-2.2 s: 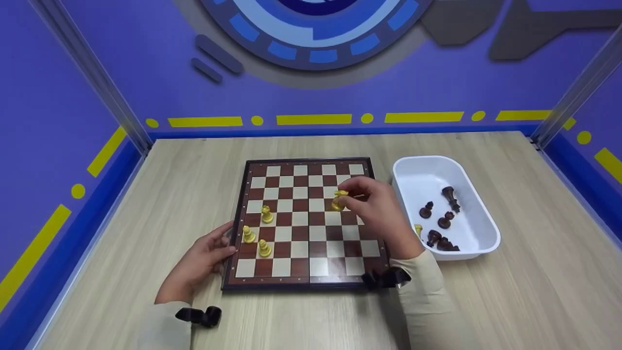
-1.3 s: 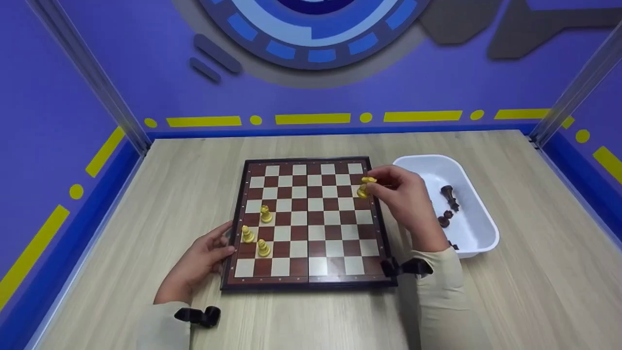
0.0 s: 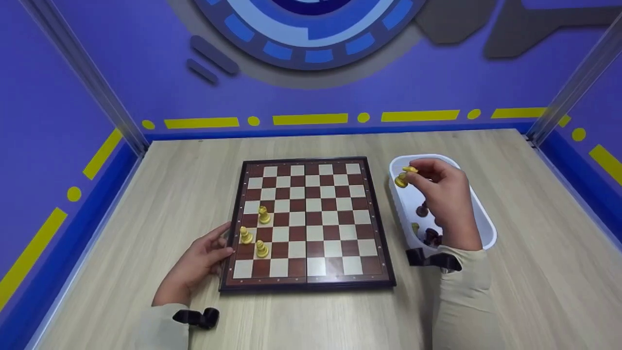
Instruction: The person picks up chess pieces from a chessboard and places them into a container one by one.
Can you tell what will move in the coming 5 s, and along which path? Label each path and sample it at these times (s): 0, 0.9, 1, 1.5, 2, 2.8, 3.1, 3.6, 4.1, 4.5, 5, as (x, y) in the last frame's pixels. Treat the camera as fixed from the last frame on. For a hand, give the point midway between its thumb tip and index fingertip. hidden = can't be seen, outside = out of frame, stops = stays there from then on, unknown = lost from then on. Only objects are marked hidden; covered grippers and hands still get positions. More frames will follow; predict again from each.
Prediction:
yellow chess king: (405, 176) (428, 176) (430, 176) (440, 177) (442, 182) (445, 233) stops
right hand: (409, 173) (432, 172) (433, 172) (443, 174) (445, 178) (442, 176) (436, 175) (420, 176) (404, 178) (393, 180) (377, 185)

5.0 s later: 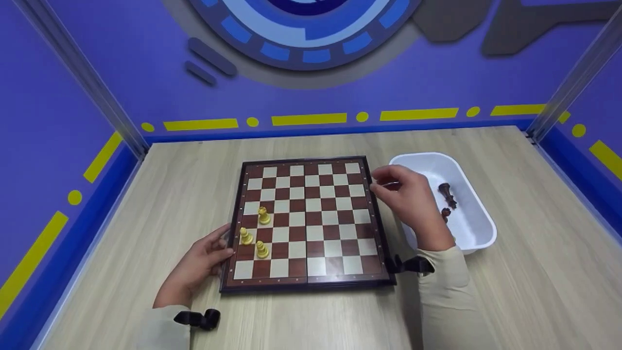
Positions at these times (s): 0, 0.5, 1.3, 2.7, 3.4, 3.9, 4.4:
right hand: (376, 185) (364, 189) (346, 197) (324, 211) (303, 224) (293, 228) (283, 235)

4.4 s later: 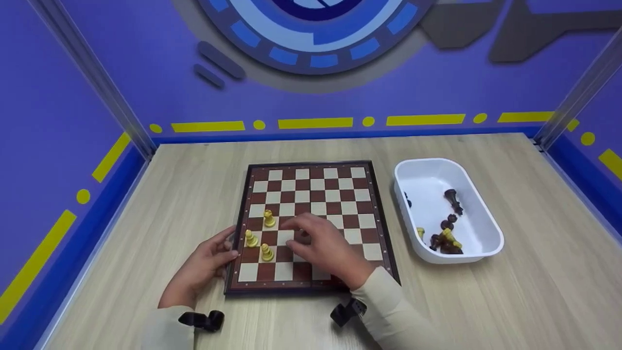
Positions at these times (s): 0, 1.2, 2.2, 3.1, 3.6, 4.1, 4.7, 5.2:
yellow chess bishop: (266, 253) (266, 253) (266, 252) (280, 242) (287, 237) (294, 232) (310, 219) (322, 214)
right hand: (288, 238) (267, 252) (268, 250) (279, 241) (287, 237) (294, 231) (311, 219) (325, 213)

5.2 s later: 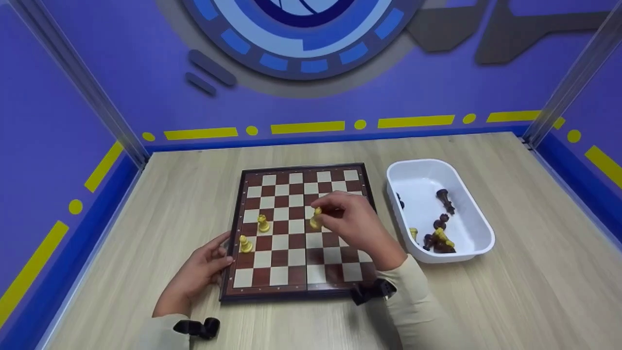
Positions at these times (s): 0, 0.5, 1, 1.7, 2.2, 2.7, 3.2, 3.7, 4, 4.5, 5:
yellow chess bishop: (316, 218) (328, 212) (344, 204) (361, 197) (373, 192) (383, 190) (393, 188) (401, 187) (405, 186) (412, 186) (414, 185)
right hand: (318, 216) (330, 210) (346, 203) (364, 194) (377, 189) (387, 186) (396, 184) (404, 182) (408, 182) (414, 182) (417, 182)

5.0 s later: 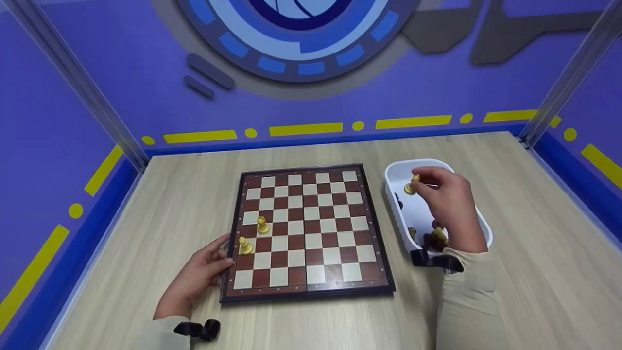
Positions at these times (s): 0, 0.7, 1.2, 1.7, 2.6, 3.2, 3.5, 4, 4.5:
yellow chess bishop: (412, 185) hidden hidden hidden (431, 194) stops
right hand: (415, 181) (416, 183) (409, 184) (399, 185) (377, 189) (358, 195) (352, 196) (341, 198) (330, 197)

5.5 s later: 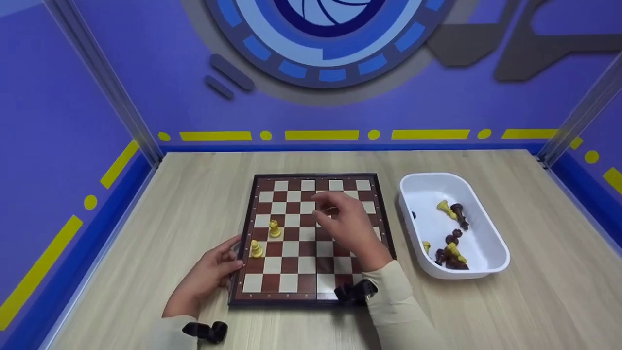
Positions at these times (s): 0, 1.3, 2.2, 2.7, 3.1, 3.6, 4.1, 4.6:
right hand: (317, 210) (291, 214) (278, 226) (274, 227) (275, 228) (276, 228) (276, 227) (279, 224)

